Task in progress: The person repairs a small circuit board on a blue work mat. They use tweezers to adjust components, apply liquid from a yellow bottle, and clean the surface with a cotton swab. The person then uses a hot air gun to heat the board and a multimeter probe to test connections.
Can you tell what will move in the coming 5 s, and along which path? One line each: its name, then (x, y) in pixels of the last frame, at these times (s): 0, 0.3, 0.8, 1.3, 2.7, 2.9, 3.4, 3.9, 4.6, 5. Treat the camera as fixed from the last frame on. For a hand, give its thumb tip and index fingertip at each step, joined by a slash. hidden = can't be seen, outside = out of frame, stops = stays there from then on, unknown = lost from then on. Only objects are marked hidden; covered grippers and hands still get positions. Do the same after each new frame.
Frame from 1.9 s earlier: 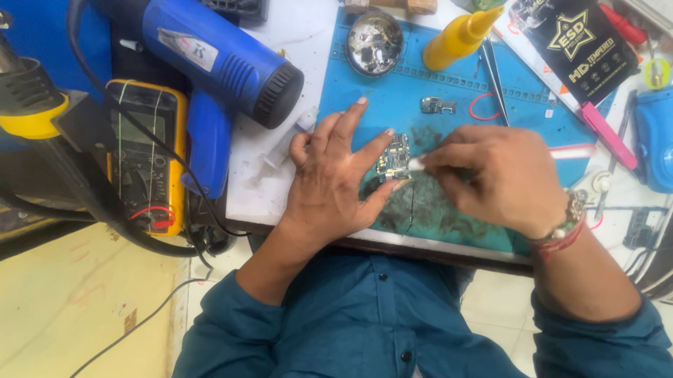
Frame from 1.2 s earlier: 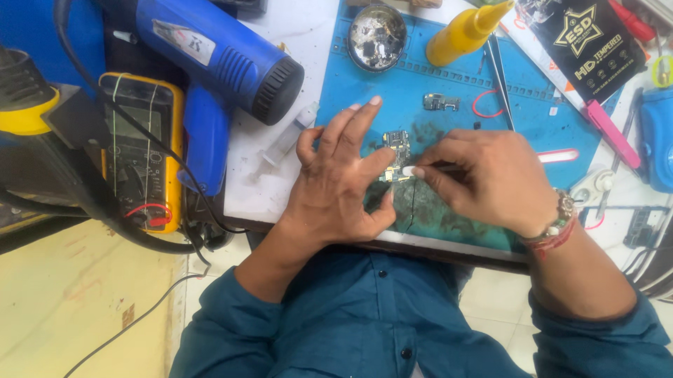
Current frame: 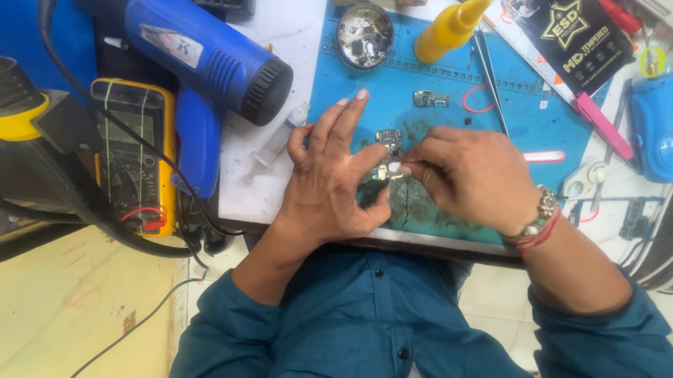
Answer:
white and red toothbrush: (531, 158) (583, 148) (557, 102) stops
metal tweezers: (489, 81) (489, 81) (502, 66) (593, 120) (480, 141) stops
right hand: (407, 173)/(413, 164) (462, 145)/(459, 144) (513, 106)/(534, 113) (506, 100)/(513, 97) (423, 159)/(426, 155) stops

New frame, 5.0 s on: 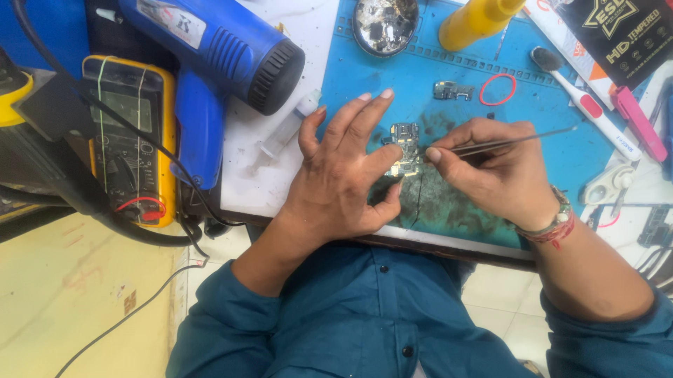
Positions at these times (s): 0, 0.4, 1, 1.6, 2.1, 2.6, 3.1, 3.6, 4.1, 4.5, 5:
metal tweezers: (497, 143) (498, 144) (498, 144) (496, 146) (494, 148) (491, 149) (492, 149) (503, 157) (489, 173) stops
right hand: (436, 157)/(439, 153) (436, 157)/(439, 155) (435, 157)/(441, 153) (433, 161)/(439, 157) (432, 161)/(437, 157) (430, 163)/(435, 158) (432, 162)/(437, 157) (441, 166)/(439, 147) (433, 174)/(434, 160) stops

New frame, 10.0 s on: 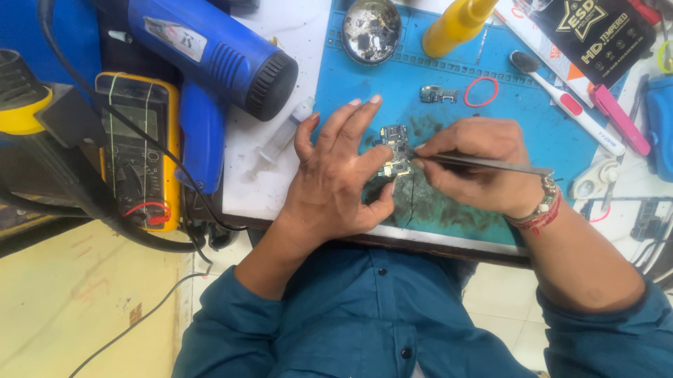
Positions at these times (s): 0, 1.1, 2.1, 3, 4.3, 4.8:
metal tweezers: (481, 163) (482, 149) (491, 142) (430, 170) (475, 157) (479, 152)
phone main circuit board: (395, 151) (395, 148) (394, 150) (404, 164) (405, 147) (405, 147)
clear plastic syringe: (282, 138) (282, 138) (282, 138) (282, 138) (340, 150) (341, 147)
left hand: (389, 188)/(385, 158) (393, 175)/(384, 146) (393, 175)/(380, 140) (343, 175)/(331, 157) (338, 167)/(327, 152) (339, 167)/(328, 150)
right hand: (423, 166)/(424, 152) (427, 152)/(427, 137) (430, 135)/(436, 119) (408, 187)/(405, 154) (447, 160)/(443, 143) (456, 155)/(451, 136)

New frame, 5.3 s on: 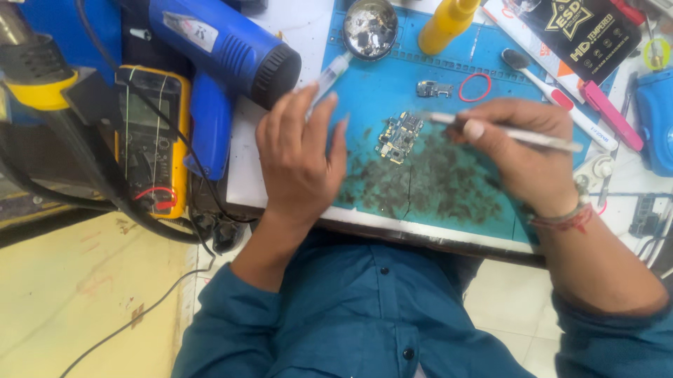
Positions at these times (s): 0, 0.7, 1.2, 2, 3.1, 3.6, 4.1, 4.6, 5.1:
metal tweezers: (501, 131) (463, 167) (462, 168) (459, 168) (483, 161) (386, 248) (354, 167) (468, 130) (469, 119)
phone main circuit board: (400, 138) (400, 122) (400, 121) (398, 120) (402, 135) (402, 135) (415, 133) (427, 130) (425, 113)
black hot air gun with yellow collar: (55, 110) (55, 110) (55, 110) (55, 110) (53, 95) (290, 141) (378, 177) (298, 144) (374, 50)
left hand: (344, 123)/(333, 97) (392, 171)/(395, 147) (392, 169)/(395, 145) (396, 169)/(393, 148) (114, 169)/(91, 165) (271, 222)/(229, 200) (342, 286)/(329, 222) (266, 131)/(262, 121) (439, 38)/(417, 58)
right hand: (471, 129)/(464, 116) (440, 164)/(438, 151) (440, 163)/(438, 151) (439, 164)/(438, 152) (466, 159)/(452, 142) (377, 250)/(375, 256) (347, 201)/(333, 185) (436, 162)/(451, 113) (435, 135)/(447, 97)

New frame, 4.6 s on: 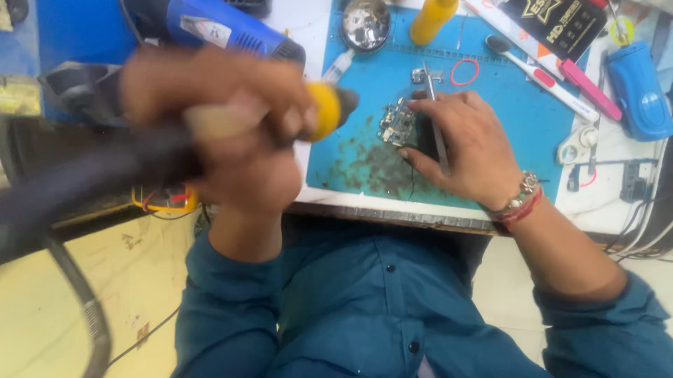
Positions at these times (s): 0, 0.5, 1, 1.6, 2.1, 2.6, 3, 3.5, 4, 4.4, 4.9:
metal tweezers: (436, 121) (437, 112) (467, 119) (457, 140) (454, 139) (453, 139) (450, 139) (449, 141) stops
phone main circuit board: (399, 123) (395, 108) (390, 98) stops
black hot air gun with yellow collar: (268, 121) (338, 50) (339, 19) (304, 25) (316, 34) (319, 41) (318, 43) (321, 41) (316, 41) stops
left hand: (237, 106)/(236, 102) (393, 33)/(377, 53) outside/(396, 28) (368, 4)/(373, 27) (385, 20)/outside (388, 25)/(394, 8) (399, 25)/(403, 6) (401, 26)/(403, 1) (394, 26)/outside (392, 27)/outside (389, 30)/outside
right hand: (410, 154)/(419, 106) (408, 130)/(415, 93) (442, 110)/(445, 90) (424, 132)/(425, 121) (424, 132)/(430, 123) (424, 131)/(429, 124) (422, 131)/(428, 124) (417, 133)/(425, 125) (415, 135)/(421, 126) stops

